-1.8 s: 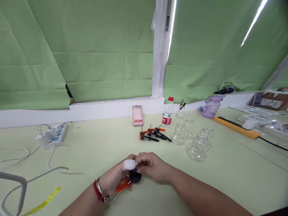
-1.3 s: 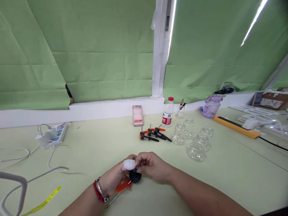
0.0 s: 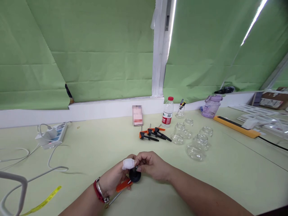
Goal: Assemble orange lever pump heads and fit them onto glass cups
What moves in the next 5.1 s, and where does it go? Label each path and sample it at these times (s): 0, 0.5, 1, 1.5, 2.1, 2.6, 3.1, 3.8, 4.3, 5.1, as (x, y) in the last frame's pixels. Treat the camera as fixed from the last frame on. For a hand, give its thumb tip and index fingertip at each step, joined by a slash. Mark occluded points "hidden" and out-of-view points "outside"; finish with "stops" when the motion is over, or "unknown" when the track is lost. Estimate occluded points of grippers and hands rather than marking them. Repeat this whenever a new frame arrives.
black pump head with orange lever: (134, 176) (134, 175) (134, 175) (134, 175) (132, 155) (134, 150) (136, 144) stops
left hand: (136, 162)/(136, 166) (136, 161)/(138, 166) (136, 161)/(137, 166) (135, 159)/(141, 165) (142, 179)/(136, 149) (139, 167)/(141, 154) (141, 173)/(141, 174) (138, 171)/(137, 180) (137, 172)/(138, 178) (136, 165)/(140, 159)
right hand: (136, 171)/(136, 167) (138, 171)/(135, 166) (138, 170)/(135, 166) (137, 170)/(135, 164) (140, 161)/(133, 172) (142, 155)/(141, 158) (146, 146)/(144, 147) (148, 144)/(146, 140) (171, 130)/(183, 121) (172, 132)/(179, 127)

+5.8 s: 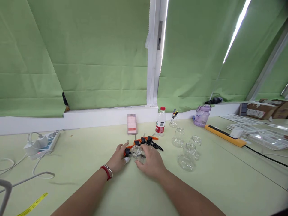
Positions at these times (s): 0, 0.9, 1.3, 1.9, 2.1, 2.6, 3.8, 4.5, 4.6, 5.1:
black pump head with orange lever: (128, 151) (109, 147) (109, 146) (119, 152) (122, 155) (122, 154) (122, 157) stops
clear glass cup: (139, 155) (131, 159) (135, 152) (142, 150) (137, 152) (135, 153) (135, 159) (134, 155) stops
left hand: (128, 159)/(129, 144) (114, 149)/(110, 142) (114, 148)/(110, 141) (123, 158)/(122, 146) (127, 162)/(126, 149) (127, 161)/(126, 149) (129, 163)/(128, 152) (127, 161)/(126, 151) stops
right hand: (138, 161)/(140, 148) (139, 172)/(135, 150) (143, 152)/(145, 143) (151, 141)/(149, 140) (147, 144)/(145, 142) (145, 146)/(143, 144) (144, 146)/(139, 151) (141, 161)/(141, 145) (142, 162)/(141, 145) (141, 168)/(141, 147)

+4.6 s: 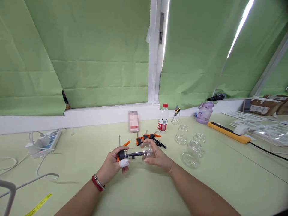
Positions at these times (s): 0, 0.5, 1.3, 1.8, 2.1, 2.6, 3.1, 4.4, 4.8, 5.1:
right hand: (146, 160)/(145, 143) (146, 167)/(144, 145) (143, 168)/(143, 145) (144, 151)/(142, 148) (146, 147)/(142, 146) (146, 150)/(142, 150) (145, 156)/(143, 138) (148, 147)/(141, 146) (147, 154)/(144, 138) (148, 149)/(142, 145)

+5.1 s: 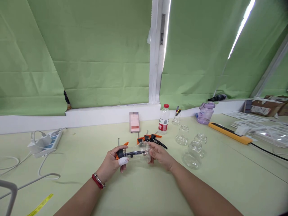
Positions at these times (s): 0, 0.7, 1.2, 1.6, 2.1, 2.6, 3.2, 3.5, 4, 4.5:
right hand: (149, 149)/(143, 145) (148, 154)/(144, 141) (149, 150)/(144, 142) (149, 151)/(143, 142) (148, 156)/(145, 138) (149, 149)/(143, 145) (149, 151)/(143, 145) (149, 149)/(142, 143) (149, 147)/(142, 149) (147, 157)/(144, 139)

